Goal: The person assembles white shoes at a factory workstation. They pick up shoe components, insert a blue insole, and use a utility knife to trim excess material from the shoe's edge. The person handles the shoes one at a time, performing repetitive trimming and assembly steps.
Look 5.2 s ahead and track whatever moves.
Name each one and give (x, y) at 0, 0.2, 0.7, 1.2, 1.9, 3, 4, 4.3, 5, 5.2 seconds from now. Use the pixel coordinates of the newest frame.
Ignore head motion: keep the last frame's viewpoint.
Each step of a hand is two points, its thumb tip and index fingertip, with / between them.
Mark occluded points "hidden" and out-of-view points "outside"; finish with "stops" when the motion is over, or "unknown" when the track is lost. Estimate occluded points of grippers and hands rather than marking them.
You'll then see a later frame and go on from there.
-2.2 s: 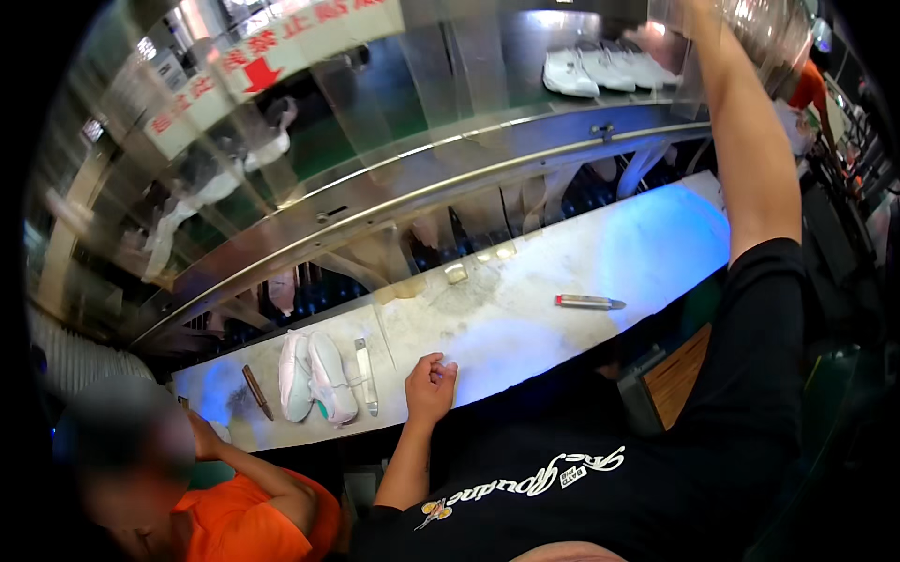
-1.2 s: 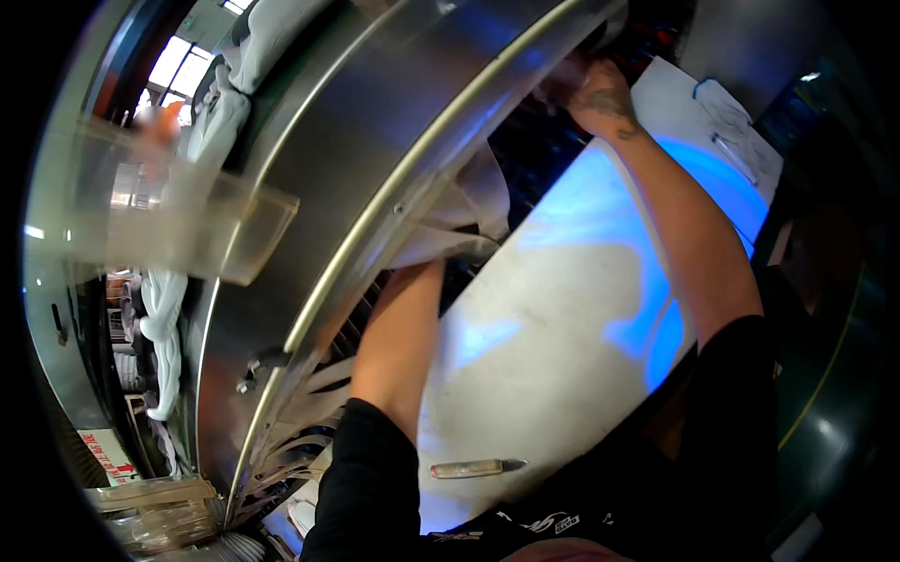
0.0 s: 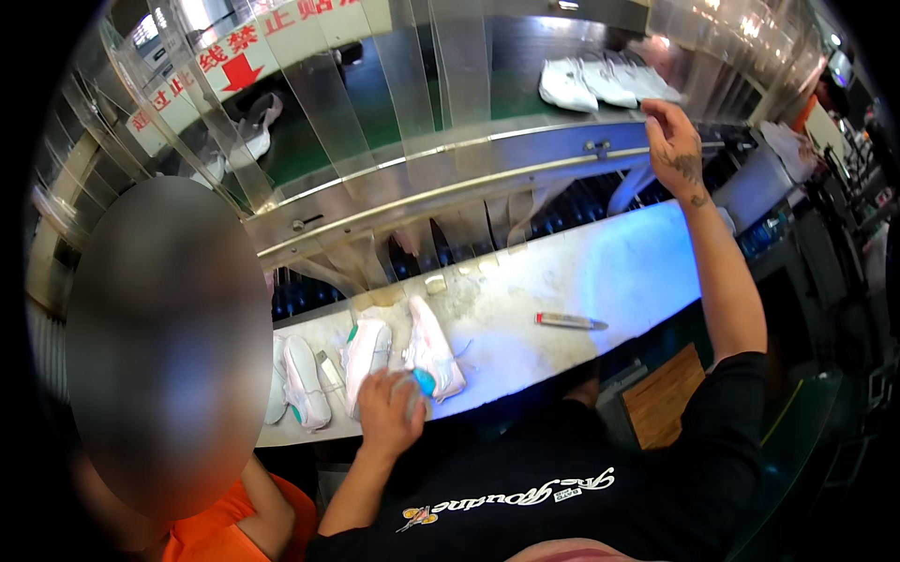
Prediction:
white shoe sole: hidden hidden hidden hidden (272, 316) (370, 394) (494, 420) (492, 424) (520, 372) (523, 370)
left hand: (419, 402)/(413, 384) (432, 414)/(423, 402) (424, 428)/(415, 420) (405, 446)/(392, 438) (309, 376)/(287, 371) (363, 425)/(364, 416) (488, 452)/(483, 430) (467, 456)/(478, 431) (456, 373)/(433, 346) (439, 373)/(411, 338)
right hand: (647, 119)/(644, 102) (629, 61)/(642, 54) (512, 83)/(535, 80) (254, 147)/(281, 133) (417, 276)/(407, 250) (468, 421)/(459, 401) (508, 445)/(490, 397) (515, 431)/(487, 399) (527, 385)/(519, 362) (532, 375)/(522, 355)

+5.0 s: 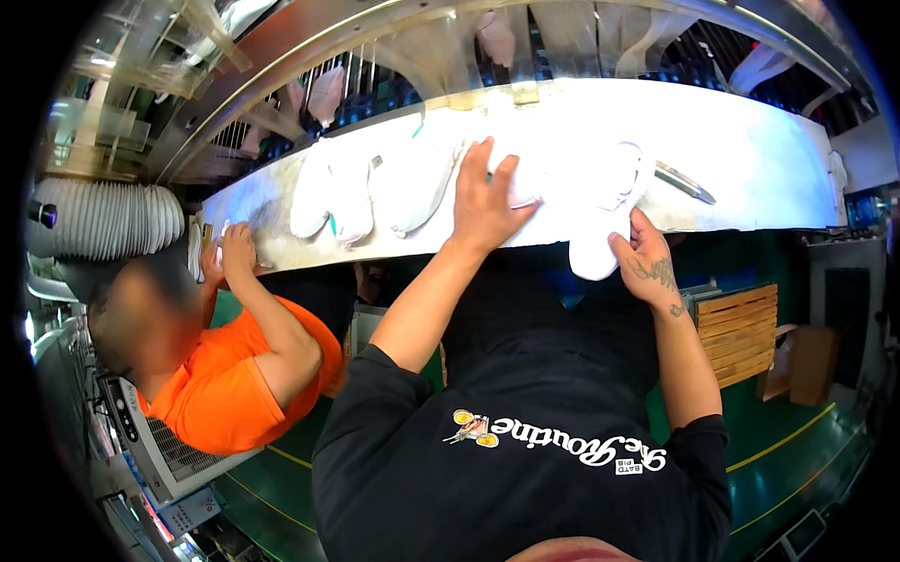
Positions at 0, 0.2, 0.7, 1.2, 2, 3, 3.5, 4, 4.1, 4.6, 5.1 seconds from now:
white shoe upper with teal heel: (517, 162) (504, 160) (510, 210) (507, 238) stops
white shoe sole: (609, 211) (613, 209) (579, 212) (581, 213) (560, 218) stops
left hand: (532, 202)/(511, 156) (511, 186)/(485, 136) (506, 144)/(494, 131) (534, 180)/(533, 157) (539, 187)/(541, 180) (533, 190)/(535, 179) (540, 190)/(543, 178) (541, 197)/(546, 187) (541, 197)/(544, 187) (541, 198)/(541, 191) (532, 194)/(538, 183)
right hand: (611, 236)/(607, 207) (619, 226)/(612, 200) (604, 219)/(612, 205) (591, 209)/(586, 200) (566, 194)/(565, 182) (574, 191)/(574, 180) (564, 186)/(564, 177) (560, 195)/(560, 185) stops

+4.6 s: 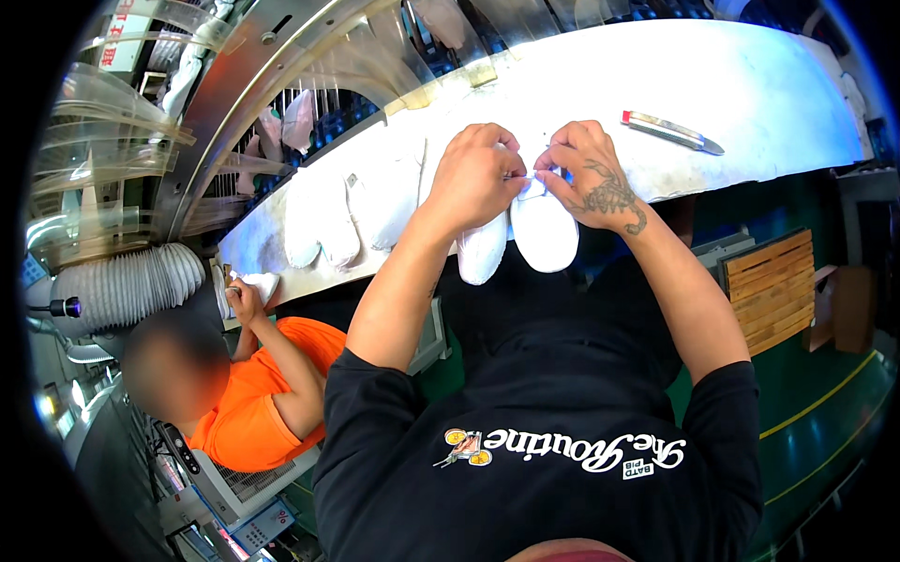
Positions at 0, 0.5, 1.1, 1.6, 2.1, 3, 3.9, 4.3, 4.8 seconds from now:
white shoe sole: (541, 211) (542, 207) (546, 211) (540, 216) (538, 219) (502, 226) (532, 217) stops
left hand: (520, 185)/(519, 176) (509, 182)/(513, 169) (518, 181)/(524, 169) (514, 184)/(517, 176) (509, 190)/(512, 181) (475, 177)/(469, 165) (488, 172)/(482, 154) (503, 174)/(505, 163) (508, 172)/(508, 157)
right hand: (544, 177)/(545, 167) (547, 173)/(546, 167) (556, 187)/(551, 181) (545, 181)/(545, 172) (540, 186)/(538, 178) (498, 176)/(499, 174) (529, 181)/(531, 169) (532, 181)/(530, 172) (534, 178)/(539, 169)

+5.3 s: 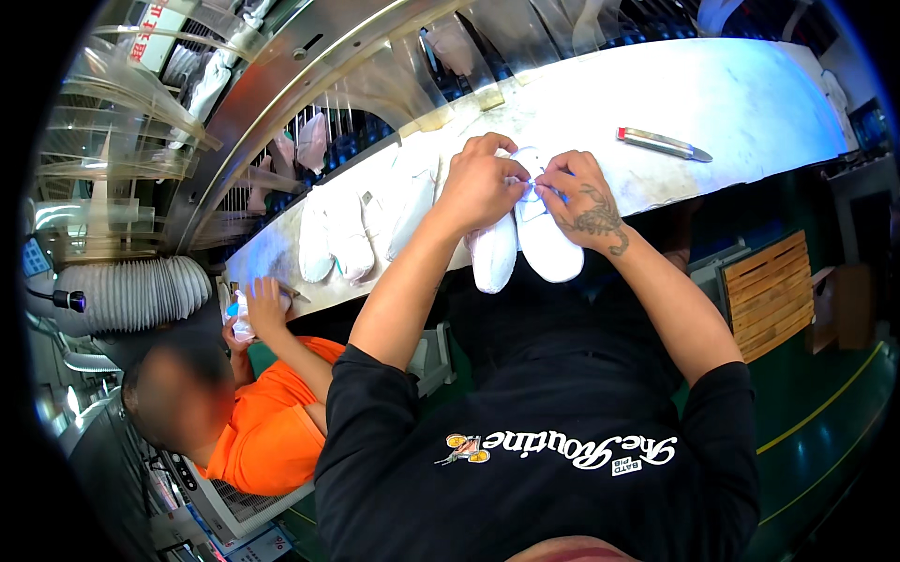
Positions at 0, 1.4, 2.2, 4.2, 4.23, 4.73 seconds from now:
white shoe upper with teal heel: (494, 250) (494, 250) (494, 250) (556, 266) (560, 269) (564, 281)
white shoe sole: (544, 225) (543, 229) (544, 230) (566, 319) (564, 320) (571, 334)
left hand: (519, 189)/(522, 180) (514, 194)/(518, 184) (512, 198)/(518, 188) (546, 319)/(539, 265) (551, 329)/(540, 281) (571, 343)/(548, 328)
right hand: (542, 192)/(542, 185) (542, 193)/(537, 190) (542, 193)/(537, 192) (578, 338)/(585, 318) stops

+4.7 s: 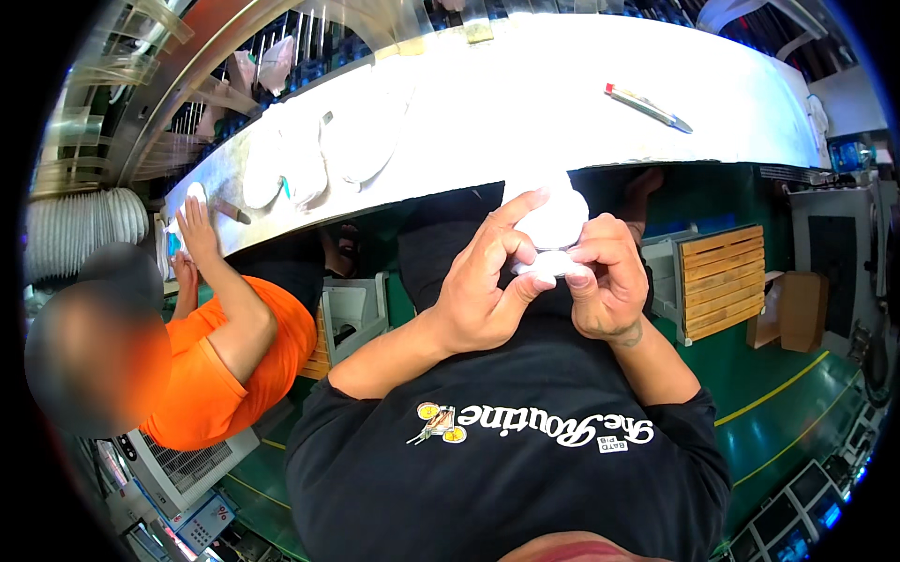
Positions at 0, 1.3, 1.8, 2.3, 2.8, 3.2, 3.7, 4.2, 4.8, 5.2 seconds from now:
white shoe upper with teal heel: (548, 208) (544, 194) (548, 180) (538, 189) (540, 200) (559, 191) (566, 186) (586, 177) (606, 182) (616, 187)
white shoe sole: (553, 264) (517, 235) (522, 225) (515, 250) (501, 202) (531, 232) (540, 226) (564, 215) (576, 211) (602, 225)
left hand: (551, 276)/(527, 257) (542, 243)/(524, 206) (547, 238)/(519, 208) (545, 262)/(520, 235) (543, 265)/(519, 243) (553, 261)/(522, 228) (567, 243)/(536, 214) (583, 225)/(553, 198) (593, 221)/(600, 139) (616, 219)/(621, 148)
right hand: (561, 267)/(573, 249) (564, 223)/(581, 178) (546, 238)/(556, 184) (534, 263)/(546, 195) (532, 269)/(542, 209) (571, 251)/(577, 202) (587, 243)/(590, 195) (595, 213)/(615, 170) (606, 226)/(623, 154) (617, 226)/(634, 150)

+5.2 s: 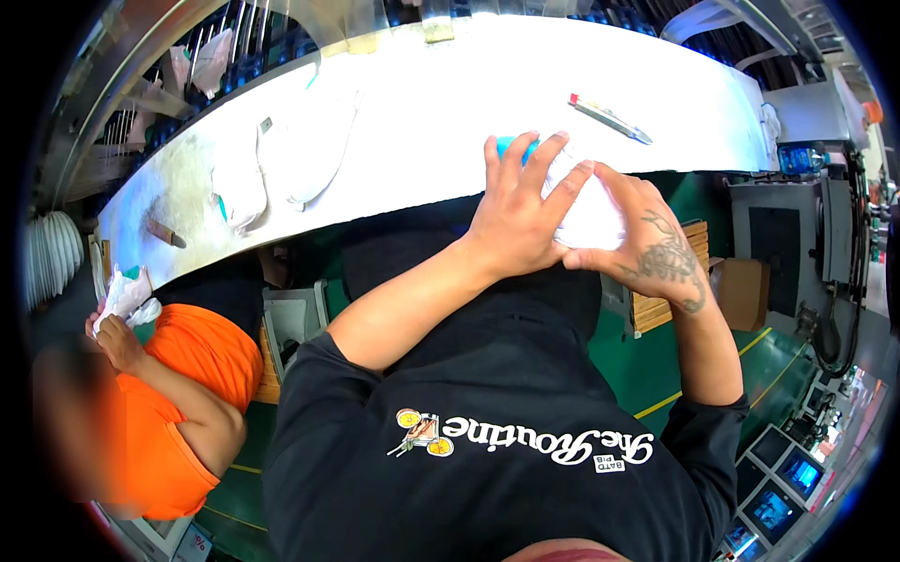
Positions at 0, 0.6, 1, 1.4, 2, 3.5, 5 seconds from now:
white shoe upper with teal heel: (579, 204) (570, 216) (570, 218) (565, 227) (508, 199) (478, 157) (459, 140)
white shoe sole: (565, 242) (553, 247) (550, 250) (545, 259) (515, 233) (470, 206) (471, 188)
left hand: (577, 233)/(589, 165) (553, 240)/(567, 180) (554, 242)/(569, 180) (546, 247)/(559, 186) (495, 235)/(505, 173) (460, 213)/(458, 146) (437, 174)/(448, 110)
right hand: (581, 243)/(600, 166) (578, 271)/(592, 187) (590, 263)/(592, 195) (596, 274)/(578, 212) (499, 249)/(530, 214) (455, 230)/(486, 185) (437, 203)/(471, 178)

